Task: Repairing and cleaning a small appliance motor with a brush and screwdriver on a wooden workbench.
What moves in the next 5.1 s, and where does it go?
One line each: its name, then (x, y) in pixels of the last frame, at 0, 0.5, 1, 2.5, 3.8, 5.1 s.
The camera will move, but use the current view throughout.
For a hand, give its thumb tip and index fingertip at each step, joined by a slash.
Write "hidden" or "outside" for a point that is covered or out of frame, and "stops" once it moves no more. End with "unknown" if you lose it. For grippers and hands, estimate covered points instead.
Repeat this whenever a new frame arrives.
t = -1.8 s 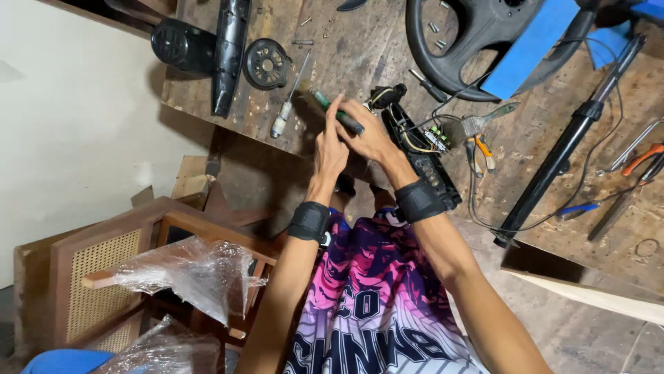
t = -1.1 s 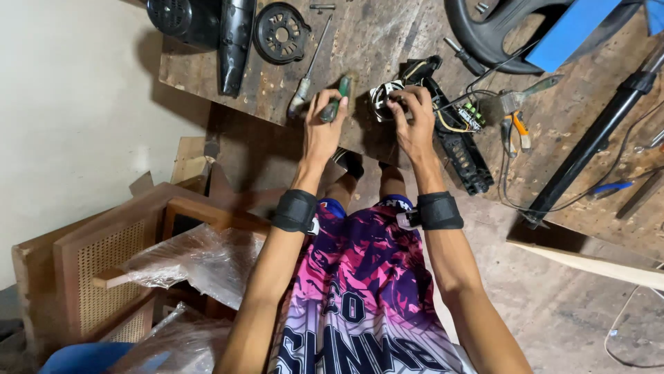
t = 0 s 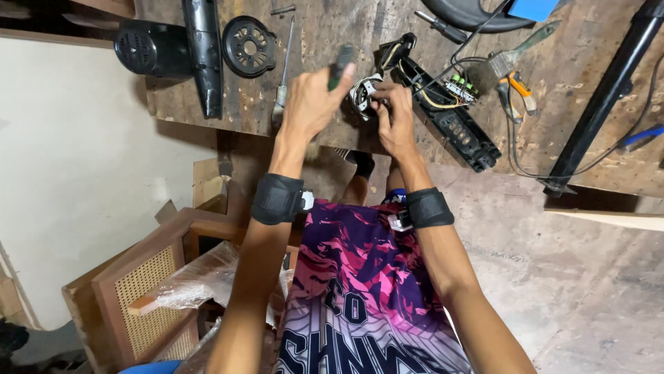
green-handled paintbrush: (338, 71) (353, 83) (336, 79) (347, 139) (310, 80) (324, 47)
small metal electric motor: (365, 96) (371, 98) (374, 99) (361, 92) (364, 80) (329, 71)
left hand: (351, 71)/(332, 98) (369, 80)/(357, 94) (355, 71)/(349, 96) (346, 106)/(345, 124) (301, 63)/(303, 67) (342, 91)/(307, 71)
right hand: (377, 104)/(376, 96) (376, 107)/(377, 98) (376, 106)/(376, 97) (368, 76)/(372, 66) (370, 61)/(373, 45) (318, 62)/(316, 38)

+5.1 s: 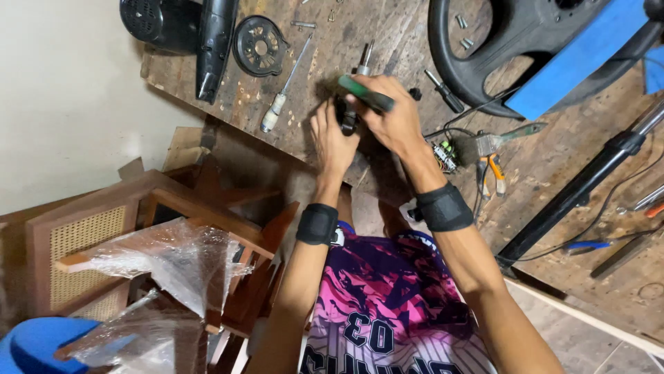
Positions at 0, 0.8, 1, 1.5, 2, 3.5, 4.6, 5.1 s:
green-handled paintbrush: (359, 90) (387, 107) (398, 123) (370, 126) (428, 126) (368, 124) (413, 144) (384, 124)
small metal electric motor: (353, 102) (353, 100) (357, 98) (355, 95) (366, 98) (342, 117) stops
left hand: (359, 123)/(332, 96) (354, 114)/(340, 86) (355, 115)/(341, 88) (350, 122)/(335, 90) (387, 100)/(349, 72) (327, 110)/(324, 104) stops
right hand: (349, 101)/(354, 80) (382, 115)/(388, 112) (393, 132)/(402, 124) (368, 136)/(377, 127) (422, 126)/(434, 113) (366, 135)/(366, 128) (397, 132)/(402, 133) (384, 128)/(389, 129)

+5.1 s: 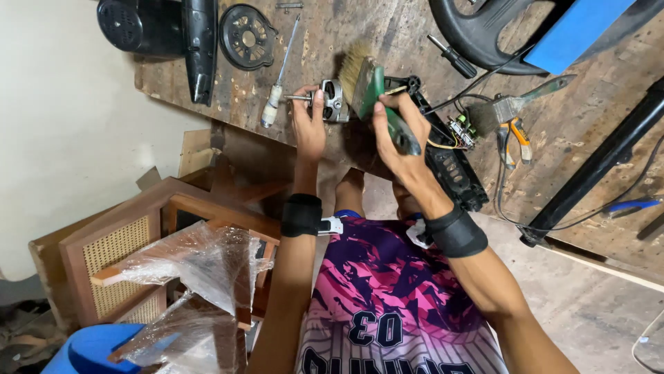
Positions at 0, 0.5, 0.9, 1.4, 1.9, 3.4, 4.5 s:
green-handled paintbrush: (379, 99) (375, 164) (386, 134) (385, 174) (424, 156) (401, 163) (391, 143)
small metal electric motor: (334, 101) (343, 99) (336, 96) (364, 98) (369, 101) (362, 96) (330, 81)
left hand: (318, 94)/(315, 88) (324, 91)/(320, 85) (324, 88)/(318, 81) (356, 86)/(345, 78) (367, 87)/(352, 79) (357, 80)/(347, 70) (321, 66)/(303, 69)
right hand: (379, 104)/(386, 104) (373, 160)/(382, 160) (387, 136)/(393, 135) (383, 170)/(391, 167) (418, 170)/(421, 162) (392, 177)/(399, 169) (384, 159)/(388, 136)

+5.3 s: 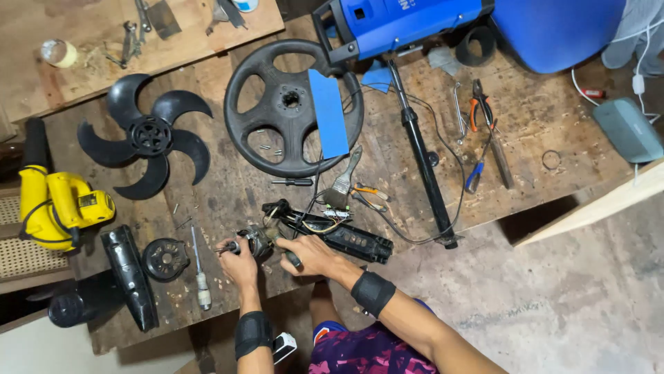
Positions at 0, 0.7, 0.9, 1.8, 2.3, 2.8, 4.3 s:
green-handled paintbrush: (285, 250) (283, 237) (280, 231) (275, 226) (276, 224) (279, 235) (261, 209)
small metal electric motor: (254, 242) (261, 243) (261, 244) (255, 234) (251, 232) (248, 229) (245, 228)
right hand: (286, 261)/(284, 249) (279, 243)/(280, 232) (277, 235)/(279, 223) (267, 234)/(271, 225) (266, 229)/(272, 221) (273, 242)/(277, 234) (253, 213)/(254, 188)

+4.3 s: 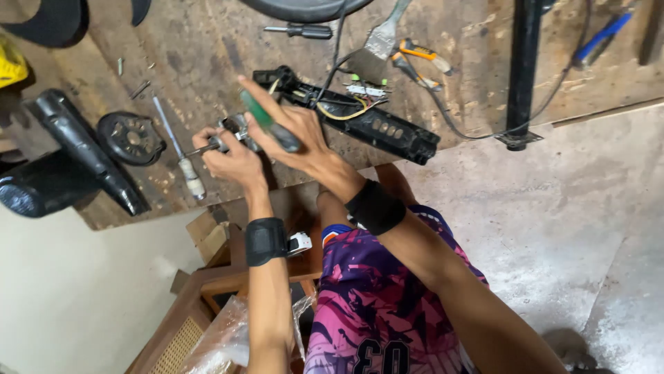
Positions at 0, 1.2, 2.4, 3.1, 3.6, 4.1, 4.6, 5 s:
green-handled paintbrush: (262, 117) (279, 139) (289, 135) (315, 109) (359, 170) (311, 171) (318, 173) (290, 165)
small metal electric motor: (237, 133) (242, 136) (255, 137) (267, 134) (259, 146) (252, 159) stops
left hand: (219, 130)/(218, 134) (230, 130)/(225, 133) (234, 125)/(229, 129) (240, 121)/(235, 122) (228, 136)/(230, 140) (225, 155)/(224, 155) stops
right hand: (249, 123)/(245, 78) (266, 138)/(253, 106) (276, 136)/(275, 99) (297, 107)/(303, 74) (340, 160)/(345, 134) (294, 168)/(286, 143) (304, 175)/(296, 150) (278, 168)/(265, 140)

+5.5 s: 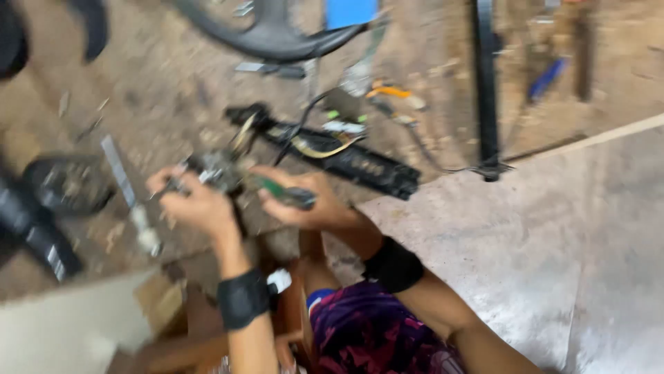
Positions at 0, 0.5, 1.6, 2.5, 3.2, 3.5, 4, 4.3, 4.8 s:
green-handled paintbrush: (274, 187) (278, 190) (307, 182) (278, 139) (349, 169) (350, 168) (171, 120) (239, 118) (333, 176)
small metal electric motor: (214, 172) (217, 179) (224, 172) (227, 180) (233, 178) (226, 175) (233, 179) (234, 179) (243, 177)
left hand: (179, 170)/(181, 173) (186, 176)/(188, 177) (196, 165)/(193, 168) (198, 183)/(201, 184) (207, 186)/(211, 185) (214, 194)/(203, 189) (237, 195)/(220, 190) (236, 194)/(220, 190) (246, 196)/(226, 191)
right hand: (265, 202)/(254, 170) (259, 187)/(249, 163) (287, 177)/(283, 155) (258, 137)/(253, 110) (329, 166)/(329, 143) (334, 162)/(339, 133) (146, 129)/(122, 108) (219, 117)/(208, 80) (309, 169)/(311, 151)

